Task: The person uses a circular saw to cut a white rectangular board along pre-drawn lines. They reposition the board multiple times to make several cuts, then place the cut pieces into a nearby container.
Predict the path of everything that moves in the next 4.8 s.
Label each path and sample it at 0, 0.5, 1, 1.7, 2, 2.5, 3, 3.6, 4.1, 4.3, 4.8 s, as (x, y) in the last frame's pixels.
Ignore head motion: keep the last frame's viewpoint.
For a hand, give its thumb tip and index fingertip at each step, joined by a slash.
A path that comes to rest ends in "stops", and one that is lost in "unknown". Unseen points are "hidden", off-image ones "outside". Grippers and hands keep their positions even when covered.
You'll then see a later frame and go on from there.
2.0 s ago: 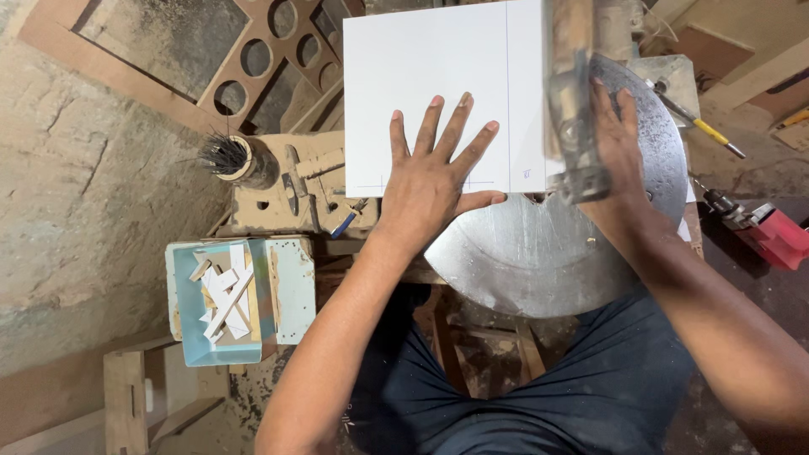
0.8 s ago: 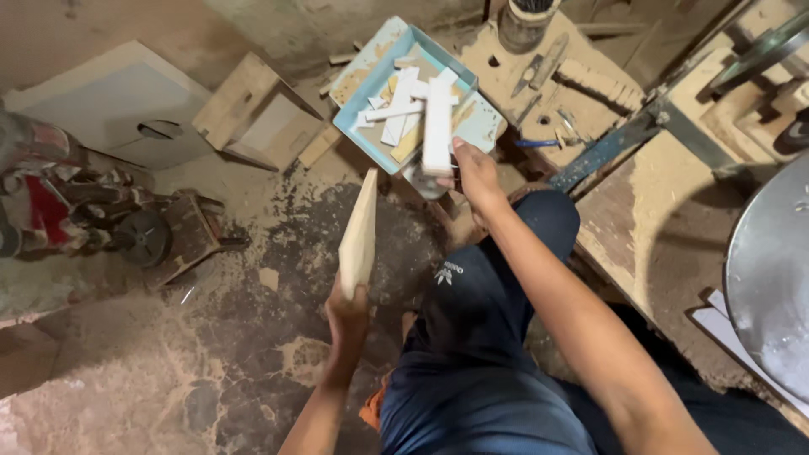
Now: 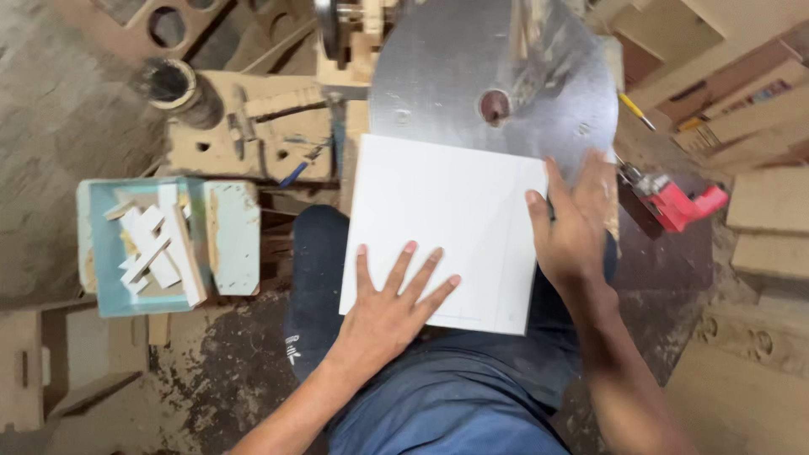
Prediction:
white rectangular board: (442, 234) (446, 209) (450, 202) (451, 196) (450, 195) (451, 195) (451, 192) (450, 191) (450, 188) stops
left hand: (411, 301)/(457, 276) (409, 280)/(462, 248) (409, 271)/(465, 237) (409, 268)/(465, 231) (406, 267)/(465, 232) (409, 268)/(467, 230) (406, 265)/(465, 229) (405, 261)/(466, 226) (406, 258)/(467, 225) (408, 257)/(467, 224) (406, 251)/(467, 220)
right hand: (534, 197)/(559, 156) (528, 171)/(542, 128) (531, 162)/(546, 121) (532, 157)/(548, 117) (533, 155)/(549, 116) (535, 152)/(548, 115) (535, 150)/(547, 111) (534, 150)/(544, 110) (537, 147)/(551, 106) stops

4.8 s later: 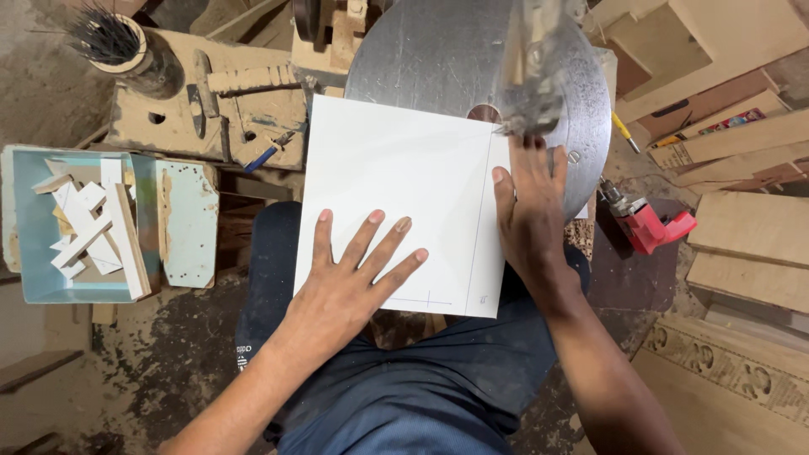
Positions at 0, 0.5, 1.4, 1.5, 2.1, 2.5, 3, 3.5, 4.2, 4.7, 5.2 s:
white rectangular board: (403, 206) (402, 199) (403, 191) (402, 200) (404, 186) (404, 181) (405, 179) (408, 173) (409, 166) (409, 159) (411, 154)
left hand: (358, 276)/(422, 247) (361, 274)/(422, 242) (363, 270)/(422, 239) (363, 269)/(424, 239) (370, 259)/(423, 229) (367, 254)/(425, 227) (368, 249)/(427, 222) (370, 246)/(429, 218) (372, 235)/(432, 210) (374, 231)/(432, 204) (376, 225)/(433, 199)
right hand: (501, 170)/(517, 129) (498, 161)/(512, 120) (501, 162)/(514, 123) (500, 161)/(516, 120) (501, 149)/(508, 127) (503, 144)/(512, 109) (504, 141)/(510, 108) (508, 137)/(514, 104) (508, 131)/(524, 90) (511, 122)/(536, 83) (512, 117)/(546, 73)

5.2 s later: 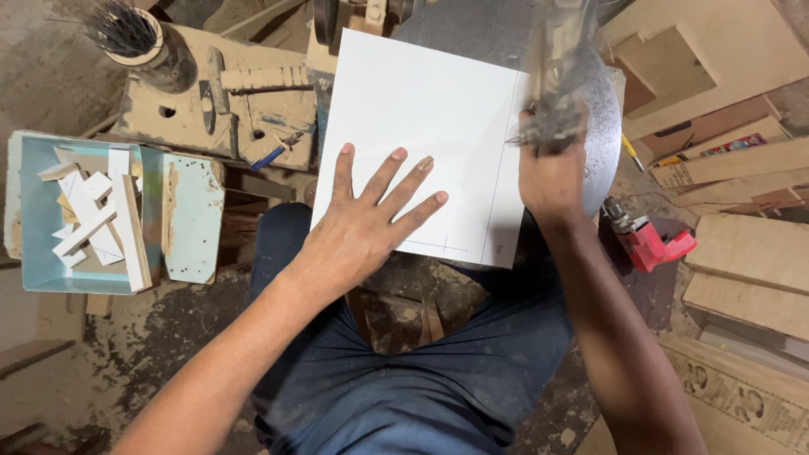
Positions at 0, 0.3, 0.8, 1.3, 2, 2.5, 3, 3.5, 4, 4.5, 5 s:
white rectangular board: (423, 149) (427, 145) (435, 143) (432, 134) (431, 131) (426, 128) (428, 122) (426, 121) (427, 114) (427, 110) (429, 105)
left hand: (385, 217)/(444, 194) (385, 213)/(446, 188) (427, 264)/(450, 185) (438, 249)/(450, 176) (433, 249)/(451, 174) (434, 240)/(450, 166) (435, 238)/(450, 164) (434, 237)/(450, 160) (437, 230)/(451, 154) (438, 227)/(451, 151) (441, 224)/(454, 147)
right hand: (524, 118)/(561, 76) (535, 119)/(556, 84) (531, 110)/(547, 93) (574, 97)/(566, 85) (523, 173)/(535, 132) (514, 183)/(526, 146) (515, 178)/(529, 140) (516, 175)/(530, 136) (516, 171)/(527, 133) (518, 166)/(530, 126) (518, 163)/(524, 131)

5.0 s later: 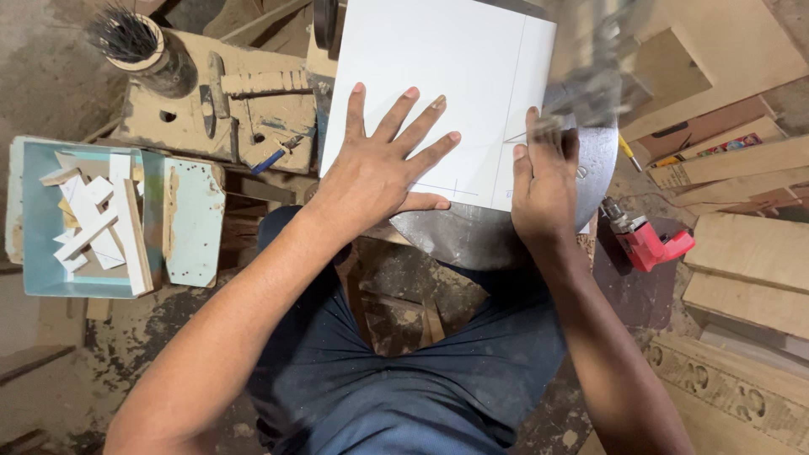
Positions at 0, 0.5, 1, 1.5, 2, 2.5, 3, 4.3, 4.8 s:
white rectangular board: (432, 96) (433, 92) (442, 85) (442, 64) (437, 69) (442, 66) (444, 62) (445, 49) (446, 45)
left hand: (446, 213)/(457, 136) (446, 208)/(456, 132) (446, 206)/(457, 125) (445, 190)/(459, 113) (447, 190)/(458, 112) (448, 189)/(460, 109) (452, 186)/(464, 107) (454, 176)/(466, 95) (454, 173)/(467, 91)
right hand: (521, 151)/(527, 120) (520, 148)/(524, 114) (519, 139)/(520, 123) (519, 130)/(530, 93) (515, 133)/(531, 102) (524, 130)/(536, 93) (531, 128)/(550, 94) (526, 126)/(553, 80) (534, 119)/(565, 69)

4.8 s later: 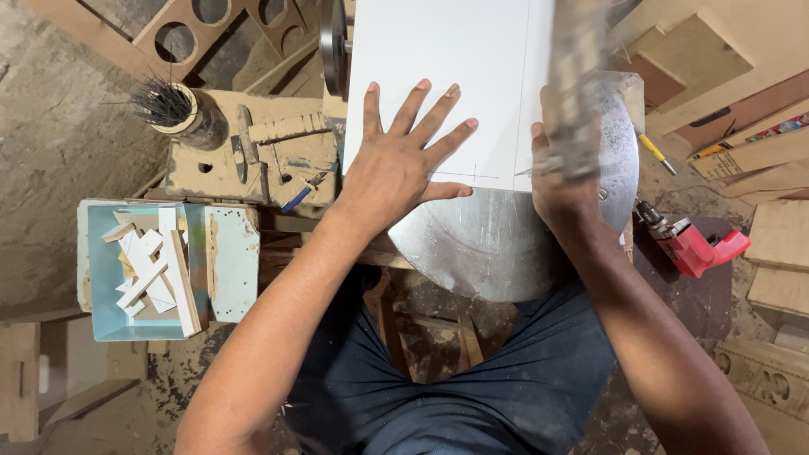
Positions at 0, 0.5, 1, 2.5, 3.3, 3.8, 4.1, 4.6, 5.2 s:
white rectangular board: (446, 85) (441, 83) (436, 81) (228, 304) (124, 295) (175, 271) stops
white offcut strip: hidden hidden (529, 89) (420, 281) hidden hidden hidden hidden hidden
long narrow white strip with pen marks: hidden hidden hidden hidden (578, 170) (578, 170) (578, 170) (541, 182) (558, 294)
left hand: (468, 200)/(472, 122) (467, 196)/(472, 117) (469, 193)/(472, 115) (287, 324)/(294, 287) (143, 353)/(149, 304) (250, 299)/(237, 276) (328, 329)/(327, 303) (391, 315)/(402, 290) (605, 445)/(643, 435)
right hand: (545, 138)/(571, 87) (536, 135)/(555, 91) (559, 125)/(587, 77) (436, 323)/(433, 284) (353, 342)/(342, 340) (639, 235)/(646, 213) (621, 232)/(631, 187) (608, 198)/(611, 174) (695, 310)/(681, 295)

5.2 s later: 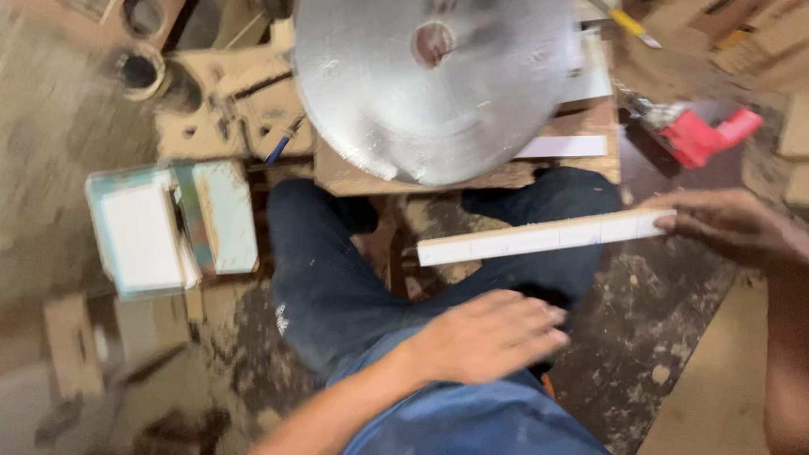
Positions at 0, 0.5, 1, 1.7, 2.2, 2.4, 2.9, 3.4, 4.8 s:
long narrow white strip with pen marks: (546, 236) (417, 160) (394, 113) stops
left hand: (525, 345)/(555, 330) (439, 190)/(443, 160) (426, 123)/(423, 93) (428, 111)/(423, 81) (428, 110)/(424, 80) (428, 111)/(424, 79) (430, 108)/(426, 76) (429, 109)/(424, 78) (429, 100)/(425, 67)
right hand: (660, 224)/(649, 212) (512, 166)/(503, 148) (474, 124)/(470, 89) (474, 111)/(471, 80) (476, 111)/(471, 78) (476, 111)/(471, 81) (478, 112)/(479, 80) (474, 109)/(471, 81) (478, 99)/(481, 76)

